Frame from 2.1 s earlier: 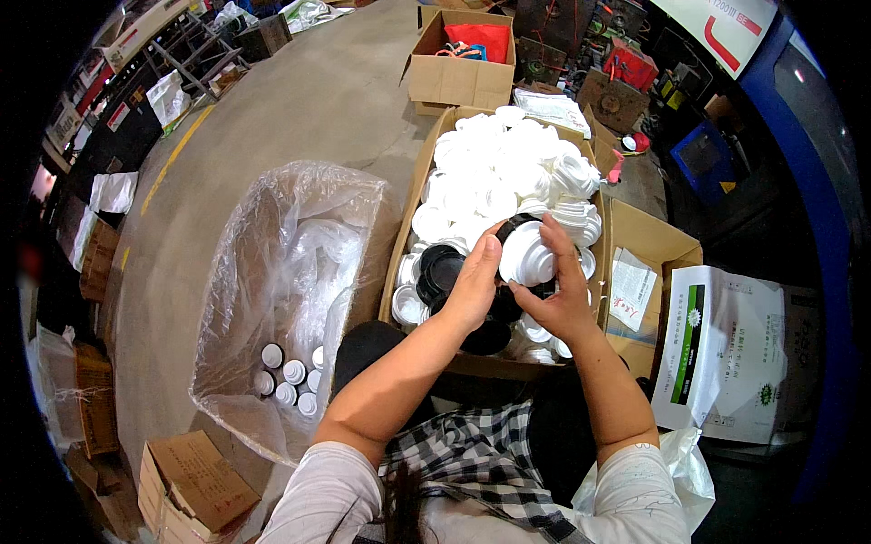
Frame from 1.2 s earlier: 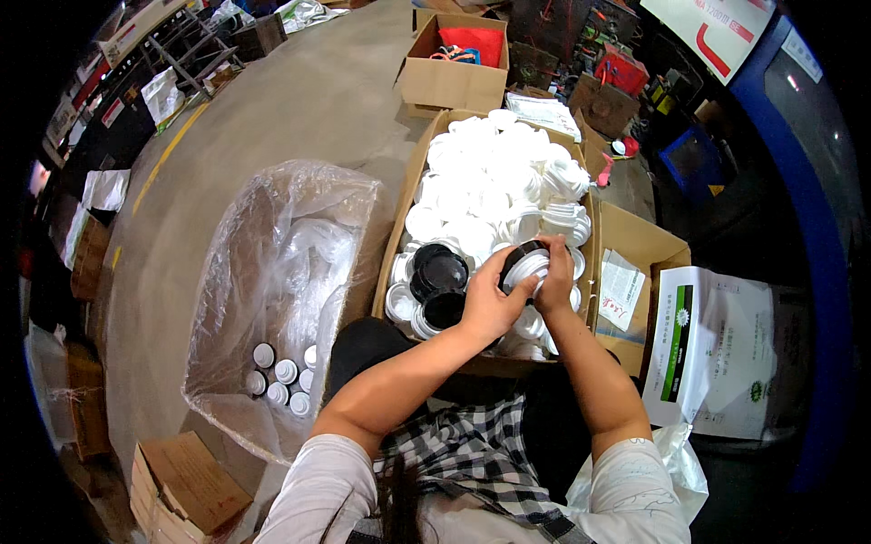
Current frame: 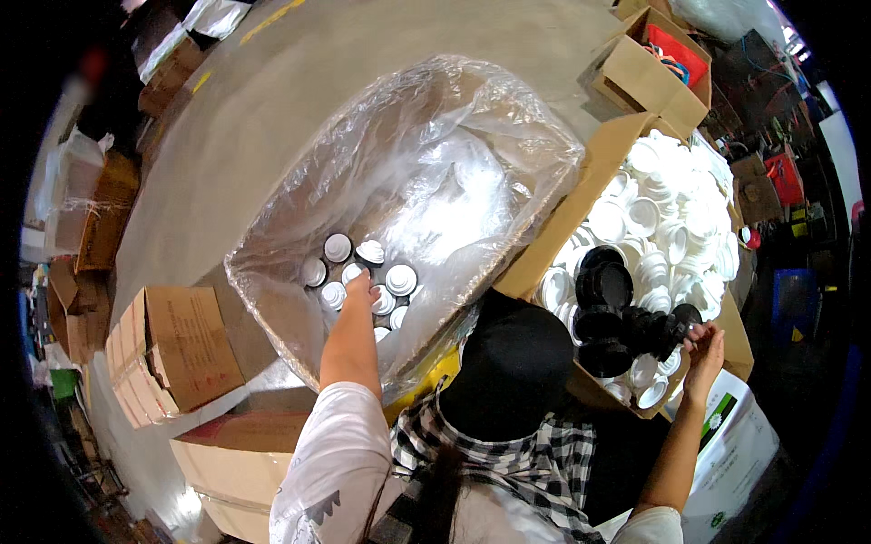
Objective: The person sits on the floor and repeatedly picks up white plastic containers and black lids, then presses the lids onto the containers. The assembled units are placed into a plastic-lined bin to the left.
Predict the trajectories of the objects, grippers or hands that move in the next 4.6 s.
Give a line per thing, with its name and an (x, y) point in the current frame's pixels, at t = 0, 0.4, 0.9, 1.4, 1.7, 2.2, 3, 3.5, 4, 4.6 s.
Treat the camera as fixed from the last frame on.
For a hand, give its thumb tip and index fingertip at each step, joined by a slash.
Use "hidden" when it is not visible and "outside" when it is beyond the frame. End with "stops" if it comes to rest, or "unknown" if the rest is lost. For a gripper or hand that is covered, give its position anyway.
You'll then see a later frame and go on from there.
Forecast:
white container with black lid: (370, 253) (372, 253) (372, 247) (365, 238) (330, 231) stops
white container with black lid: (400, 280) (400, 280) (400, 280) (400, 280) (400, 280) (400, 280) (385, 265) stops
left hand: (366, 267)/(369, 276) (377, 262)/(367, 250) (379, 268)/(370, 247) (391, 264)/(378, 246) (407, 276)/(392, 254) (409, 339)/(417, 319) (390, 275)/(393, 259) (391, 297)/(377, 274) (381, 306)/(365, 284) (392, 303)/(376, 276)
right hand: (721, 333)/(707, 321) (729, 342)/(715, 330) (729, 344)/(715, 341) (726, 338)/(715, 336) (727, 339)/(715, 338) (728, 341)/(718, 339) (728, 340)/(716, 338) (723, 336)/(711, 336) stops

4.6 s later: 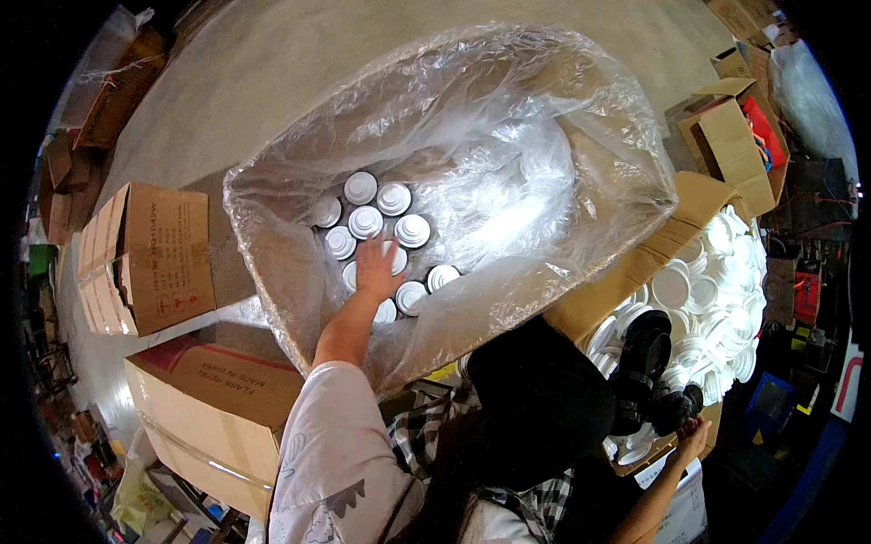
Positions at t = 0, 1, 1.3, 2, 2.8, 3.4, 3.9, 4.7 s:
left hand: (405, 274)/(396, 239) (403, 304)/(404, 273) (404, 301)/(397, 270) (438, 296)/(447, 278) (407, 299)/(413, 271) (389, 322)/(394, 311) (395, 314)/(398, 291) (433, 303)/(444, 280)

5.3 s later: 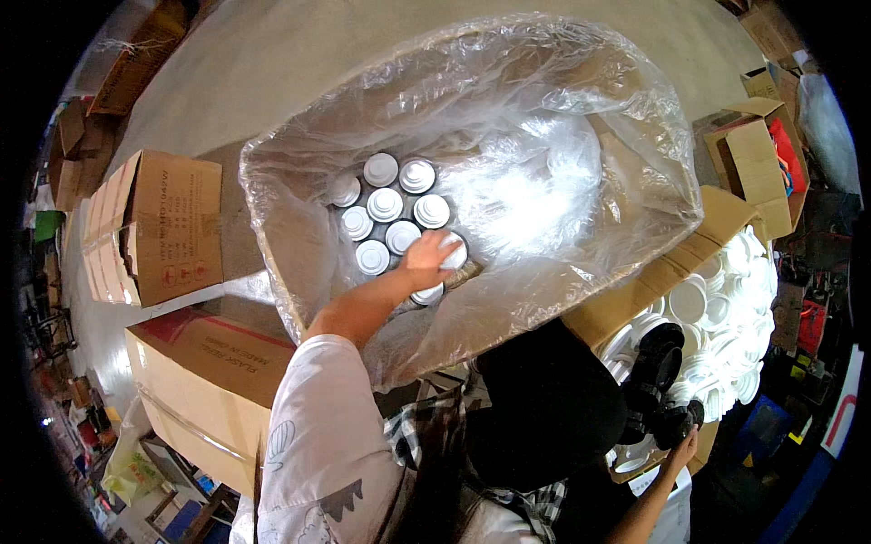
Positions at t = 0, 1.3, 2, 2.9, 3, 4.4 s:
white container with black lid: (449, 250) (429, 261) stops
white plastic container: hidden hidden hidden (668, 362) (676, 362) (710, 423)
black round lid: (694, 412) (692, 420) (696, 427) (679, 398) (682, 402) (708, 436)
left hand: (449, 270)/(459, 243) (480, 215)/(476, 194) (704, 357)/(705, 332) (703, 412)/(710, 385) (715, 405)/(714, 390) (704, 437)/(729, 414)
right hand: (694, 429)/(688, 423) (706, 428)/(700, 421) (723, 430)/(718, 424) (687, 402)/(691, 404) (690, 404)/(693, 403) (726, 455)/(737, 443)

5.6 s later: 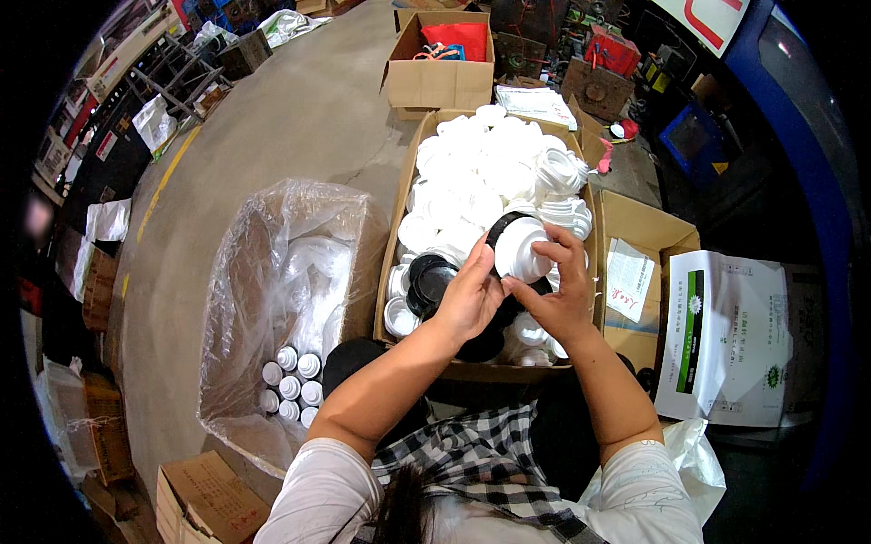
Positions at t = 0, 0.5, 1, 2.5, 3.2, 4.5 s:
white plastic container: (524, 250) (513, 253) (532, 274) (360, 374) (360, 374) hidden
black round lid: (510, 242) (500, 246) (523, 267) hidden hidden hidden
left hand: (483, 242)/(508, 226) (516, 266)/(499, 228) (536, 291)/(521, 251) (328, 379)/(322, 383) (343, 380)/(327, 364) (435, 281)/(420, 273)
right hand: (511, 282)/(540, 246) (517, 282)/(534, 243) (560, 235)/(534, 242) (585, 245)/(576, 252) (583, 247)/(575, 254) (550, 230)/(552, 229)

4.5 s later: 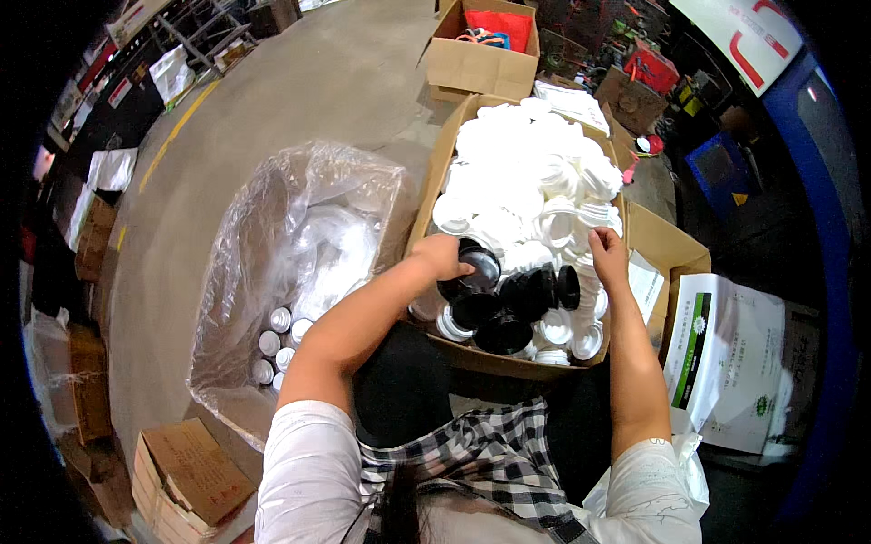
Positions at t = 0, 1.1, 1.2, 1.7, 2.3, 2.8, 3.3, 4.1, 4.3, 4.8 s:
white plastic container: (600, 222) (571, 253) (577, 257) (606, 246) (576, 272) (553, 279) (548, 278) (556, 275) (562, 280) (554, 264)
black round lid: (475, 269) (532, 250) (535, 248) (527, 245) (531, 258) (535, 267) (535, 270) (549, 262) (558, 261) (552, 248)
left hand: (467, 266)/(451, 256) (498, 232)/(539, 224) (498, 230)/(538, 221) (476, 219)/(530, 217) (496, 224)/(543, 231) (509, 226)/(550, 234) (512, 231)/(549, 246) (558, 282)/(547, 249) (551, 265)/(547, 252) (558, 244)/(544, 244)
right hand: (587, 233)/(587, 232) (578, 282)/(572, 219) (579, 291)/(571, 221) (639, 245)/(585, 221) (567, 306)/(596, 249) (554, 315)/(565, 263) (549, 316)/(560, 265) (575, 304)/(580, 234) (594, 250)/(568, 246) (590, 238)/(561, 237)

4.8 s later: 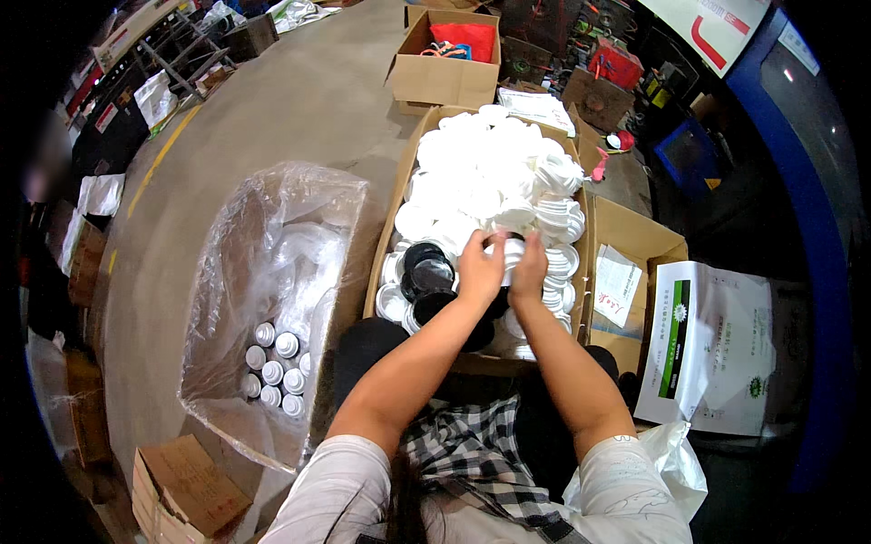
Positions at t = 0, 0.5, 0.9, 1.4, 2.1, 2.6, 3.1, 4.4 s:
white plastic container: (506, 260) (252, 297) (310, 357) (296, 337) (311, 340) (303, 337) stops
black round lid: (504, 245) (255, 300) hidden hidden hidden hidden hidden hidden
white plastic container: hidden hidden hidden (552, 240) (547, 240) (520, 252) (545, 250) (513, 270)
black round lid: (431, 276) (431, 276) (431, 276) (431, 276) (431, 276) (431, 276) (451, 238) (492, 256)
left hand: (510, 240)/(497, 242) (251, 297)/(252, 304) (310, 348)/(310, 355) (297, 333)/(293, 341) (310, 343)/(300, 344) (365, 250)/(360, 243) (447, 238)/(437, 228) (469, 253)/(491, 230)
right hand: (542, 232)/(516, 234) (475, 232)/(478, 217) (520, 214)/(521, 215) (568, 252)/(567, 251) (562, 254)/(561, 248) (515, 275)/(540, 230) (568, 246)/(533, 232) (497, 307)/(540, 250)

